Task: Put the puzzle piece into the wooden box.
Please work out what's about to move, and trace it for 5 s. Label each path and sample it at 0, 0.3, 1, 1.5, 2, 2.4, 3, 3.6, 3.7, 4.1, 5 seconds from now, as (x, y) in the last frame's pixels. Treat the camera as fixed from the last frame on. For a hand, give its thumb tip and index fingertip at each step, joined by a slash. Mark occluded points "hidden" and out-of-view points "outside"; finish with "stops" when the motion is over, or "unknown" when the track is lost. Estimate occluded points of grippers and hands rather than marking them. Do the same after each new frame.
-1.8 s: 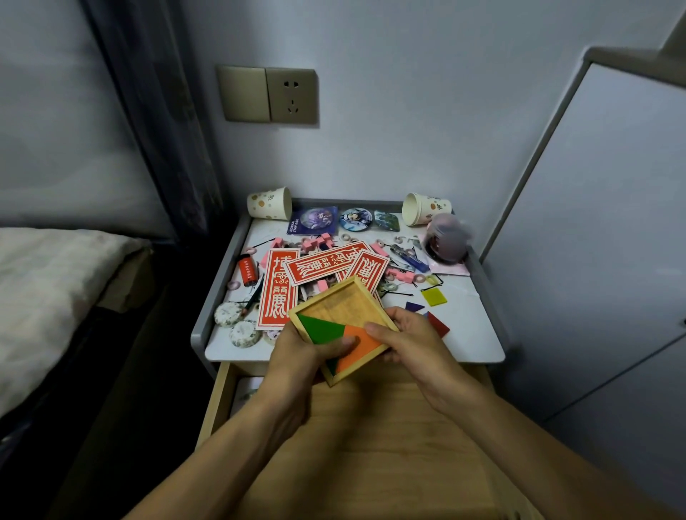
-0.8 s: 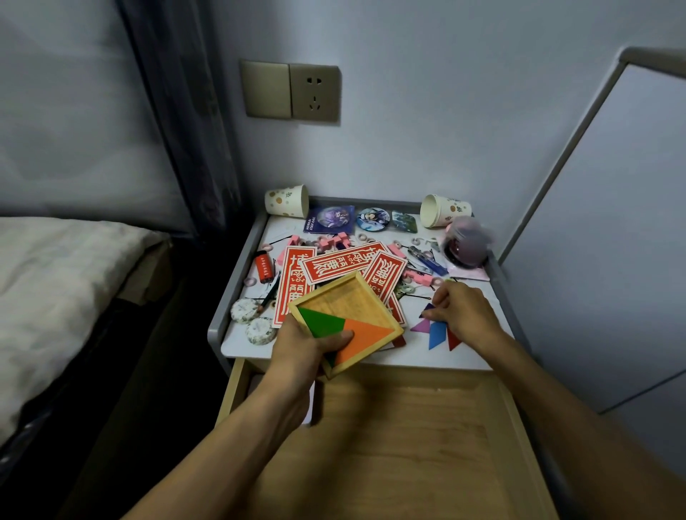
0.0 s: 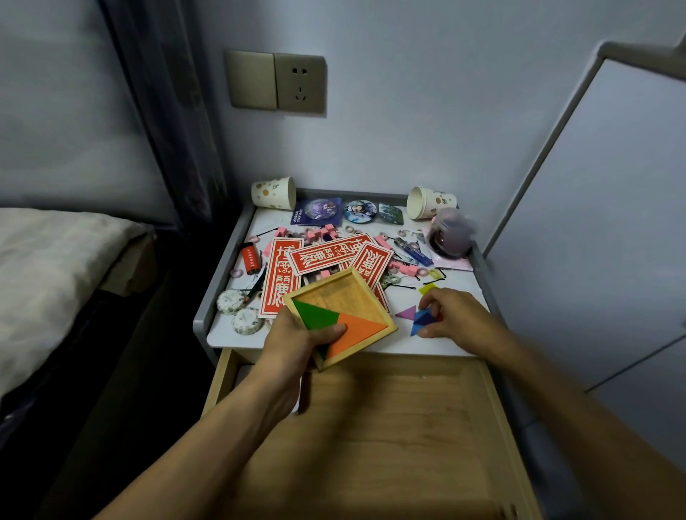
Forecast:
wooden tangram box: (340, 317) (348, 321) (368, 344) (374, 354) (354, 352) (347, 348) (334, 340) (333, 335) (332, 335) (337, 334) (341, 336)
blue parallelogram puzzle piece: (419, 325) (422, 323) (367, 327) (364, 328) (345, 322) (338, 319) (319, 313) (319, 307) (318, 308) (322, 308) (325, 310)
dark purple triangle puzzle piece: (422, 315) (432, 316) (392, 309) (392, 296) (382, 347) (374, 359) (366, 349) (362, 340) (361, 340) (366, 340) (372, 344)
pink triangle puzzle piece: (406, 313) (406, 313) (406, 313) (406, 313) (406, 313) (406, 313) (406, 313) (439, 288) (441, 292) (439, 292) (381, 311)
yellow square puzzle piece: (428, 288) (428, 288) (428, 288) (428, 288) (428, 288) (428, 288) (427, 290) (427, 291) (427, 290) (428, 291) (358, 321)
left hand: (346, 328)/(331, 302) (350, 332)/(333, 304) (363, 359)/(358, 319) (371, 347)/(371, 330) (342, 317)/(346, 321) (336, 311)/(336, 319) (330, 315)/(320, 316) (330, 314)/(321, 310) (334, 317)/(323, 310) (341, 327)/(324, 314) (345, 329)/(332, 313)
right hand: (418, 336)/(418, 312) (418, 336)/(420, 317) (366, 322)/(366, 313) (368, 306)/(367, 296) (363, 347)/(361, 339) (360, 363)/(351, 349) (403, 313)/(401, 299) (430, 288)/(431, 283) (433, 290)/(435, 286) (426, 295)/(440, 289) (362, 312)/(361, 295)

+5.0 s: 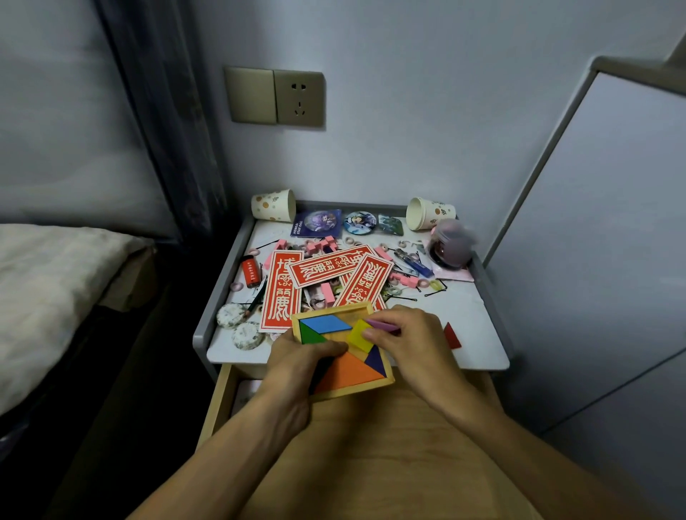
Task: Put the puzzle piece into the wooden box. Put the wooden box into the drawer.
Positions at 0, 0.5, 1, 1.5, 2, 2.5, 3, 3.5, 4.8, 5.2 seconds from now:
wooden tangram box: (343, 351) (339, 346) (346, 352) (353, 356) (350, 355) (348, 350) (346, 350) (349, 359) (322, 377) (311, 453)
blue parallelogram puzzle piece: (326, 324) (321, 320) (333, 323) (335, 326) (330, 323) (331, 322) (324, 323) (334, 328) (313, 352) (290, 436)
dark purple triangle puzzle piece: (375, 360) (371, 353) (377, 365) (385, 374) (379, 368) (381, 361) (378, 362) (382, 374) (345, 422) (327, 500)
pink triangle puzzle piece: (383, 325) (372, 324) (374, 320) (346, 335) (347, 335) (341, 334) (347, 336) (352, 346) (319, 373) (298, 455)
yellow square puzzle piece: (360, 336) (354, 338) (363, 349) (367, 357) (365, 356) (365, 344) (362, 346) (367, 357) (336, 386) (318, 464)
red triangle puzzle piece: (451, 338) (451, 338) (451, 338) (451, 338) (451, 338) (451, 338) (446, 337) (382, 316) (347, 365) (322, 442)
left hand: (346, 344)/(334, 327) (345, 332)/(335, 321) (347, 334)/(338, 322) (330, 324)/(344, 328) (337, 325)/(344, 327) (352, 336)/(342, 324) (344, 327)/(336, 325) (346, 332)/(339, 328) (302, 396)/(299, 357) (223, 440)/(201, 448)
right hand: (364, 325)/(362, 308) (360, 319)/(354, 297) (358, 325)/(353, 311) (346, 332)/(343, 321) (342, 332)/(343, 319) (366, 308)/(371, 305) (433, 341)/(457, 329) (379, 312)/(384, 303) (338, 389)/(332, 381) (316, 475)/(314, 473)

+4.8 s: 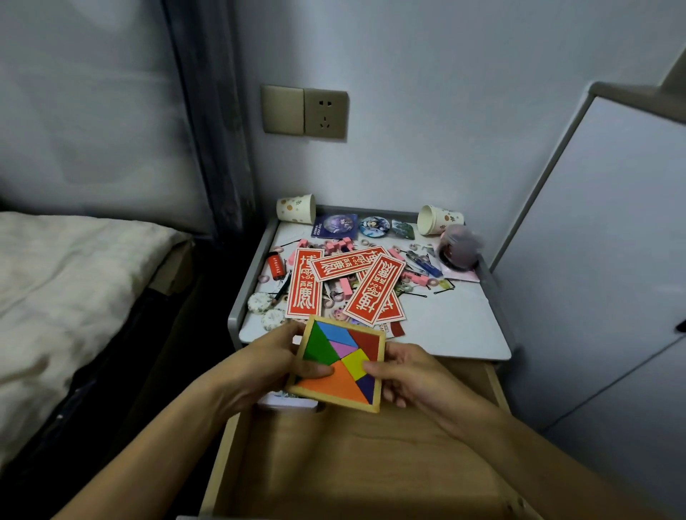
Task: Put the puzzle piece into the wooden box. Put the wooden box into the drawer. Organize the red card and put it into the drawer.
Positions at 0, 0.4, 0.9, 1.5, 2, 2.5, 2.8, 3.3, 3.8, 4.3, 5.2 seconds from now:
wooden tangram box: (339, 363) (325, 435) (286, 450) (283, 452) stops
blue parallelogram puzzle piece: (337, 333) (312, 410) (283, 427) stops
dark purple triangle puzzle piece: (367, 387) (347, 461) (303, 468) (302, 468) (306, 464) stops
pink triangle puzzle piece: (342, 350) (319, 425) (284, 438) stops
yellow square puzzle piece: (356, 363) (337, 436) (298, 449) stops
red triangle puzzle piece: (368, 342) (340, 415) (305, 425) stops
red cards with white characters: (348, 276) (348, 276) (348, 276) (348, 276) (348, 276) (350, 276) (353, 273) (349, 279) (348, 295) (365, 304) (374, 318)
left hand: (329, 366)/(324, 337) (255, 408)/(237, 412) (231, 420)/(234, 422) (232, 417)/(230, 419) (313, 286)/(300, 280) (333, 264)/(295, 250) (335, 259)/(305, 239) (322, 266)/(314, 270) (311, 290)/(299, 283) (333, 317)/(331, 298) (362, 330)/(359, 317)
right hand: (359, 363)/(352, 359) (336, 442)/(333, 443) (305, 436)/(306, 448) (302, 438)/(306, 439) (363, 315)/(374, 319) (365, 286)/(396, 252) (374, 284)/(400, 246) (391, 278)/(398, 263) (403, 295)/(399, 292) (398, 293)/(390, 293) (390, 297)/(384, 296)

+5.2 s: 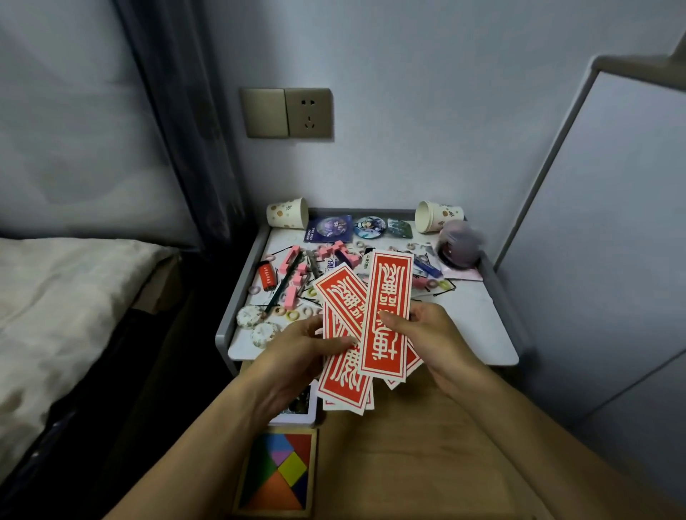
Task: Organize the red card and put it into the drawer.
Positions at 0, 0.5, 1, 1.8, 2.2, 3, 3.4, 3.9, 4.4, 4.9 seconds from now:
red cards with white characters: (367, 328) (358, 327) (350, 342) (343, 325) (350, 338) (340, 335) (348, 365) (349, 355) (371, 316) (364, 310)
left hand: (351, 343)/(350, 329) (323, 322)/(328, 318) (297, 308)/(302, 319) (307, 324)/(305, 317) (321, 331)/(325, 327) (316, 326)/(324, 307) (357, 362)/(364, 365) (361, 366)/(370, 352) (359, 351)/(363, 342) (348, 348)/(352, 340)
right hand: (380, 306)/(375, 304) (384, 311)/(377, 309) (375, 332)/(370, 331) (388, 316)/(379, 315) (376, 319)/(384, 304) (373, 328)/(370, 320) (362, 355)/(380, 319) (356, 320)/(369, 281) (362, 302)/(390, 267) (350, 309)/(378, 265)

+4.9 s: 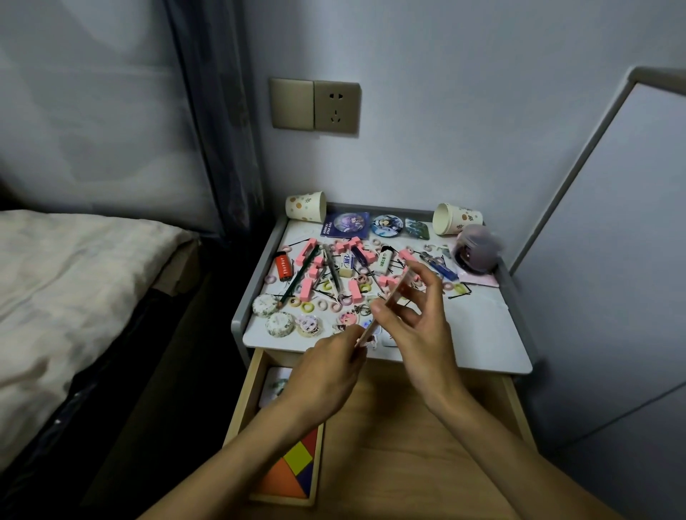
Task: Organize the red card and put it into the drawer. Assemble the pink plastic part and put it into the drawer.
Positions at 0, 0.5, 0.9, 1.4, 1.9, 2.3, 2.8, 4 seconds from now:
red cards with white characters: (385, 307) (388, 308) (355, 317) (375, 439) (354, 431) (349, 433) (347, 414) (347, 414)
left hand: (364, 344)/(367, 335) (372, 327)/(355, 330) (325, 323)/(319, 334) (269, 370)/(265, 363) (267, 378)/(266, 368) (271, 377)/(267, 369) (289, 318)/(287, 318) (302, 262)/(304, 254)
right hand: (372, 305)/(402, 263) (368, 302)/(407, 261) (356, 321)/(349, 320) (373, 436)/(371, 442) (357, 434)/(360, 432) (350, 425)/(356, 426) (347, 400)/(345, 398) (372, 262)/(367, 257)

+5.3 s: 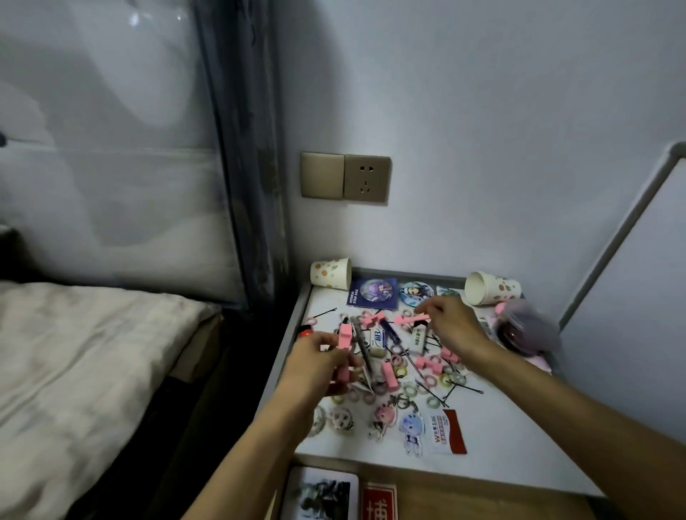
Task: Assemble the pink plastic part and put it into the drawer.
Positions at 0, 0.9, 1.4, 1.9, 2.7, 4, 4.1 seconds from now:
pink notched plastic part: (344, 352) (370, 363) (381, 374) (399, 391) (418, 468) (418, 468) (417, 474)
pink notched plastic part: (468, 363) (468, 363) (469, 370) (468, 355) (451, 468) (445, 457) (445, 461)
pink notched plastic piece: (412, 319) (444, 335) stops
left hand: (345, 355)/(354, 350) (376, 357)/(376, 359) (386, 376)/(376, 366) (399, 371)/(398, 357) (413, 442)/(423, 438) (399, 438)/(404, 427) (400, 444)/(405, 432)
right hand: (432, 313)/(418, 314) (457, 357)/(460, 354) (462, 354)/(464, 348) (453, 350)/(454, 346) (418, 452)/(404, 434) (441, 470)/(431, 442) (441, 473)/(430, 443)

